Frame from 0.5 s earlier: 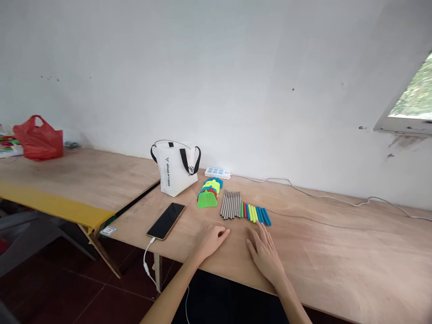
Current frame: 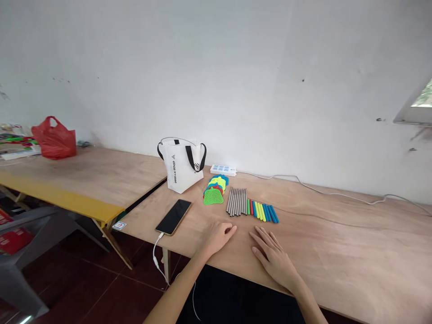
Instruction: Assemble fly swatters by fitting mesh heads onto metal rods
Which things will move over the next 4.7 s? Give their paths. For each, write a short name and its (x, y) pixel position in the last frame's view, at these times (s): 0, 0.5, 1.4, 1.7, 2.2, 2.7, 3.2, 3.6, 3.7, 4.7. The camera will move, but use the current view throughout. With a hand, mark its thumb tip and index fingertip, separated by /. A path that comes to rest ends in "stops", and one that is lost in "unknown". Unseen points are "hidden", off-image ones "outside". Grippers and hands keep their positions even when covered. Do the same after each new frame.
green handle grip: (248, 207) (248, 207) (248, 207) (248, 207) (248, 207) (249, 206) (255, 229) (256, 231) (257, 233) (287, 235)
red handle grip: (251, 208) (251, 208) (251, 208) (251, 208) (251, 208) (252, 206) (258, 226) (260, 229) (262, 240) (289, 232)
left hand: (236, 226)/(228, 238) (236, 226)/(227, 237) (236, 228)/(235, 228) (235, 220)/(236, 219) (240, 216)/(238, 219) (241, 215)/(240, 216) (238, 207)/(235, 212) (222, 199)/(221, 196) (222, 199)/(218, 193) (225, 200)/(213, 188)
right hand: (253, 247)/(249, 232) (271, 246)/(260, 244) (271, 251)/(268, 253) (268, 251)/(261, 254) (258, 226)/(250, 221) (251, 219)/(246, 211) (259, 241)/(253, 235) (260, 241)/(255, 240) (261, 241)/(256, 241) (295, 242)/(290, 241)

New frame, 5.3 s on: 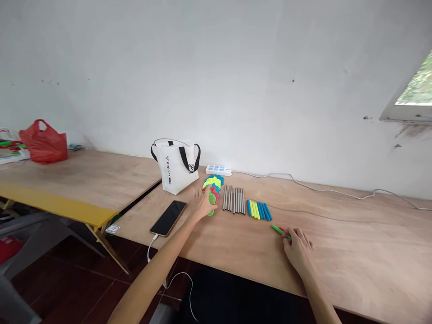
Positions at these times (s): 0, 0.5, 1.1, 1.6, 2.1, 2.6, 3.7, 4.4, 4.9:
green mesh swatter head: (211, 201) (198, 225) (190, 223) stops
red mesh swatter head: (215, 193) (207, 218) (202, 214) stops
green handle grip: (281, 232) (280, 232) (279, 231) (278, 230) (278, 231) (278, 230) (275, 233) (272, 232) (264, 237)
metal rod: hidden hidden (225, 198) (225, 198) (232, 236) (234, 235) (233, 233) (234, 236) (231, 235)
metal rod: hidden hidden (228, 198) (228, 198) (235, 235) (236, 234) (234, 229) (234, 230) (235, 233)
left hand: (214, 207)/(210, 186) (202, 231)/(212, 211) (223, 225)/(225, 218) (226, 220)/(228, 211) (231, 245)/(245, 242) (240, 238)/(243, 235) (237, 235)/(239, 236) (240, 237)/(240, 238) (237, 233)/(238, 235)
right hand: (290, 239)/(284, 238) (288, 238)/(283, 237) (286, 238)/(281, 237) (285, 238)/(280, 237) (286, 238)/(280, 237) (286, 239)/(279, 235) (279, 237)/(274, 232) (273, 235)/(269, 231) (267, 239)/(265, 238)

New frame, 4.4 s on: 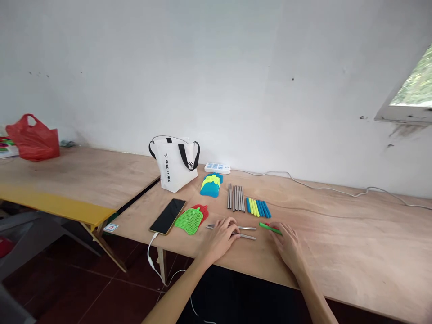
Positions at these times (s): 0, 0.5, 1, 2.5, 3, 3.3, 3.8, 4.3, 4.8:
green handle grip: (271, 229) (263, 234) (262, 235) (256, 233) (254, 239) stops
red handle grip: hidden (277, 228) (277, 228) (277, 228) (277, 228) (274, 228) (270, 228) (266, 229) (267, 230)
left hand: (239, 234)/(239, 235) (236, 230)/(237, 233) (237, 231)/(237, 234) (230, 231)/(239, 229) (241, 237)/(240, 237) (235, 230)/(236, 229) stops
right hand: (271, 232)/(267, 228) (266, 235)/(263, 235) (266, 237)/(262, 234) (257, 235)/(253, 234) (252, 238)/(251, 239) (269, 230)/(265, 227) (273, 230)/(271, 231) (270, 231)/(266, 232) (270, 231)/(266, 232)

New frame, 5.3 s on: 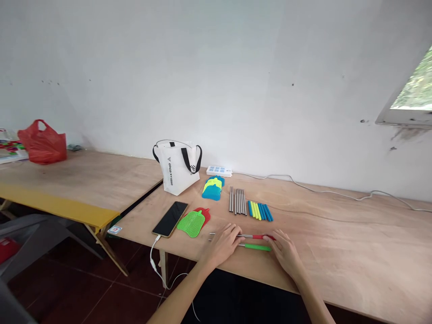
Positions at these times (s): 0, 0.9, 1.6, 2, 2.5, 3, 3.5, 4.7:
green handle grip: (257, 248) (255, 240) (254, 235) (255, 234) (255, 234) (256, 234) (255, 234) (251, 234)
red handle grip: (263, 237) (252, 234) (257, 230) (258, 229) (258, 228) (258, 229) (258, 228) (260, 232)
metal rod: (230, 244) (230, 235) (229, 230) stops
metal rod: (234, 235) (230, 231) (232, 224) stops
left hand: (242, 237)/(241, 239) (237, 240)/(244, 239) (228, 235)/(240, 231) (233, 235)/(241, 232) (234, 234)/(240, 231) (234, 233)/(240, 231) (231, 235)/(241, 231) (242, 238)/(238, 247)
right hand: (266, 237)/(263, 239) (255, 241)/(254, 241) (265, 240)/(259, 233) (265, 240)/(260, 233) (265, 239)/(260, 233) (265, 239)/(260, 233) (265, 239)/(259, 233) (255, 241)/(252, 245)

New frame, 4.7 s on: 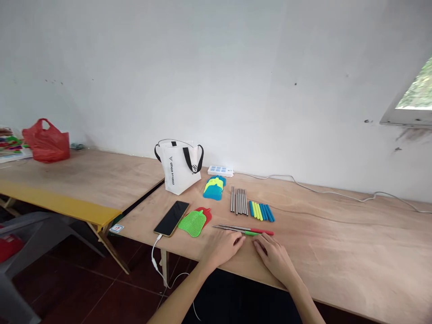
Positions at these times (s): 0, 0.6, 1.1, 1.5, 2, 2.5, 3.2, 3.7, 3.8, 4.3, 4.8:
green mesh swatter head: (192, 223) (192, 223) (192, 223) (195, 223) (200, 223) (211, 209) (210, 209) (210, 209) (210, 209) (211, 209) (225, 216)
green handle grip: (252, 234) (252, 234) (255, 235) (255, 238) (272, 228) (277, 228) (272, 230) (272, 229) (272, 230) (272, 229) (296, 240)
metal rod: (231, 229) (231, 229) (230, 227) (230, 229) (245, 216) (251, 213) (242, 220) (244, 220) (244, 220) (244, 220) (262, 229)
left hand: (243, 238)/(239, 247) (243, 237)/(240, 247) (241, 237)/(236, 245) (198, 223)/(193, 214) (197, 229)/(194, 211) (208, 201)/(209, 199) (208, 200)/(209, 198) (208, 200)/(209, 198) (208, 200)/(209, 198) (209, 200)/(208, 199) (222, 207)/(223, 206)
right hand: (257, 242)/(253, 245) (261, 240)/(255, 238) (261, 240)/(255, 232) (259, 239)/(255, 237) (276, 232)/(272, 230) (281, 231)/(277, 230) (275, 231)/(271, 230) (276, 232)/(272, 231) (276, 232)/(272, 231) (275, 233)/(270, 228) (265, 235)/(262, 230)

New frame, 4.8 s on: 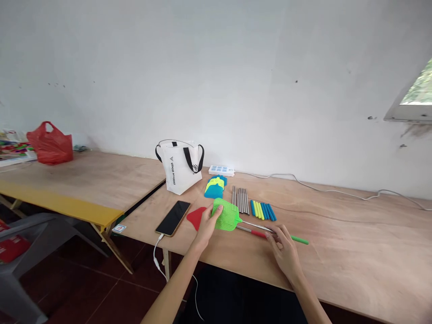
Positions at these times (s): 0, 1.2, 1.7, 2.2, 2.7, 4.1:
green mesh swatter head: (226, 215) (233, 227) (206, 226) (208, 225) (212, 231) (212, 231)
red mesh swatter head: (196, 217) (196, 217) (196, 217) (198, 208) (199, 209) (207, 207)
green handle grip: (298, 239) (301, 247) (275, 239) (262, 238) stops
metal rod: (263, 229) (266, 238) (240, 231) stops
metal rod: (242, 229) (242, 229) (242, 229) (236, 224) (240, 218) (242, 231)
left hand: (223, 206)/(224, 206) (234, 216)/(231, 221) (213, 214)/(209, 213) (214, 217)/(214, 215) (214, 216)/(214, 218) (213, 215)/(219, 215)
right hand: (267, 234)/(263, 229) (257, 237)/(249, 232) (258, 237)/(252, 232) (261, 237)/(259, 234) (264, 237)/(261, 233) (260, 237)/(261, 238)

